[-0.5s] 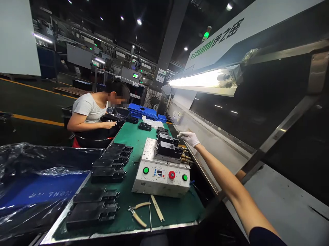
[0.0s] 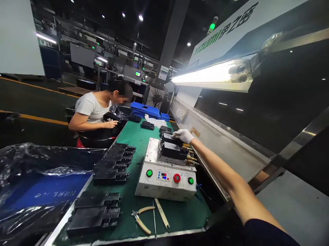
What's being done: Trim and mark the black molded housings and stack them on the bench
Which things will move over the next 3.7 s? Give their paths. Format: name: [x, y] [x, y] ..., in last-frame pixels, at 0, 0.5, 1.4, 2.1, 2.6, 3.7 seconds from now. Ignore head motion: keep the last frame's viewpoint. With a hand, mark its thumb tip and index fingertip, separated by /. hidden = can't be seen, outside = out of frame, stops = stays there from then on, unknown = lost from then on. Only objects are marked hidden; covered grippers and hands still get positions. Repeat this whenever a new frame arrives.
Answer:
black molded housing: [94, 219] [94, 219] [99, 219] [97, 224] outside outside
cream-handled trimming knife: [162, 213] [162, 213] [155, 212] [168, 224] outside outside
right hand: [174, 137]/[172, 135] [149, 145]/[148, 144] [157, 206]/[158, 207] [167, 222]/[162, 222] outside outside

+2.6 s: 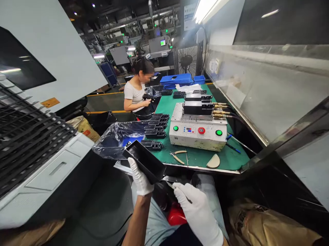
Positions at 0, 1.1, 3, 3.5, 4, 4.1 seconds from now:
black molded housing: [145, 161] [147, 170] [166, 191] [168, 193] [167, 198] [167, 199]
cream-handled trimming knife: [177, 189] [181, 205] [185, 187] [179, 184] [175, 185] [175, 186]
left hand: [129, 159]/[138, 150] [132, 168]/[136, 154] [161, 168]/[175, 179] [161, 177]/[166, 173] unknown
right hand: [175, 190]/[170, 188] [176, 198]/[172, 208] [183, 184]/[187, 189] [179, 179]/[174, 185] [175, 182]/[168, 185] [175, 183]/[168, 186]

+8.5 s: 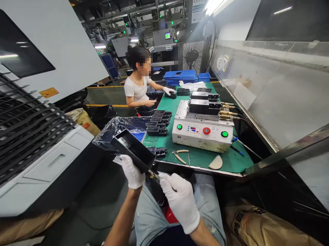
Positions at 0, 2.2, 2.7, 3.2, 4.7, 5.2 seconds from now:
black molded housing: [134, 151] hidden [169, 199] [170, 201] [167, 205] [167, 194]
cream-handled trimming knife: [166, 182] [188, 162] [177, 182] [179, 182] [181, 167] [170, 194]
right hand: [164, 180]/[158, 177] [185, 159]/[184, 164] [174, 177]/[168, 185] [177, 176]/[174, 189] [171, 167]/[182, 178] [163, 191]/[177, 201]

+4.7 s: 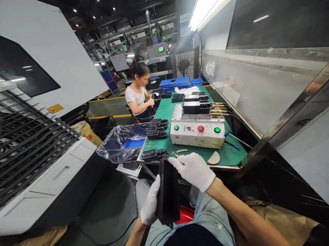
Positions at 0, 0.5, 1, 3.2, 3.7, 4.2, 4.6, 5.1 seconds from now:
black molded housing: [168, 191] [167, 182] [165, 173] [175, 193] [164, 189] [156, 186] [148, 198] [165, 191]
cream-handled trimming knife: [178, 159] [171, 183] [176, 190] [187, 162] [178, 177] [196, 152] stops
blue marker pen: [227, 135] [227, 135] [227, 135] [227, 135] [227, 135] [227, 135] [227, 135] [235, 134]
right hand: [170, 159]/[180, 169] [164, 181]/[177, 190] [168, 190]/[181, 199] [185, 160]/[185, 170] [173, 171]/[177, 189] [194, 150]/[196, 154] [213, 138]/[219, 140] [231, 125]/[229, 134]

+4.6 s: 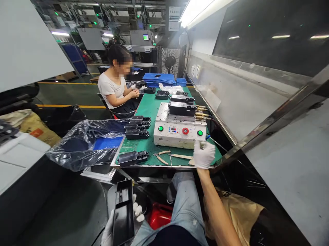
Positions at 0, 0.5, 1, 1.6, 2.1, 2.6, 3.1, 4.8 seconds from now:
black molded housing: [124, 212] [146, 204] [153, 204] [155, 204] [154, 204] [154, 203] [154, 201] [121, 183]
blue marker pen: [208, 137] [217, 140] [181, 172] [170, 173] [169, 181] [168, 194] [166, 194] [162, 229]
left hand: [121, 210]/[133, 194] [152, 200]/[145, 184] [157, 217]/[152, 190] [157, 222]/[154, 190] [158, 220]/[154, 188] [158, 218]/[155, 187] [159, 214]/[155, 186] [122, 176]/[129, 169]
right hand: [196, 141]/[201, 142] [216, 131]/[211, 138] [175, 162]/[174, 170] [163, 162]/[164, 171] [161, 170]/[162, 182] [161, 183]/[161, 196] [158, 187]/[159, 198] [161, 226]/[149, 226]

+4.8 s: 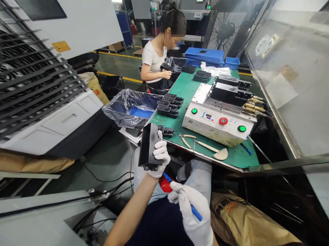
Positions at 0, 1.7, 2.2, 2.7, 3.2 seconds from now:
black molded housing: [151, 147] hidden hidden [156, 131] [165, 116]
blue marker pen: [182, 197] [200, 151] [196, 146] [223, 162] [226, 182]
right hand: [182, 195]/[172, 189] [199, 140]/[188, 146] [196, 134]/[183, 142] [225, 153]/[211, 156] [229, 174]/[216, 175]

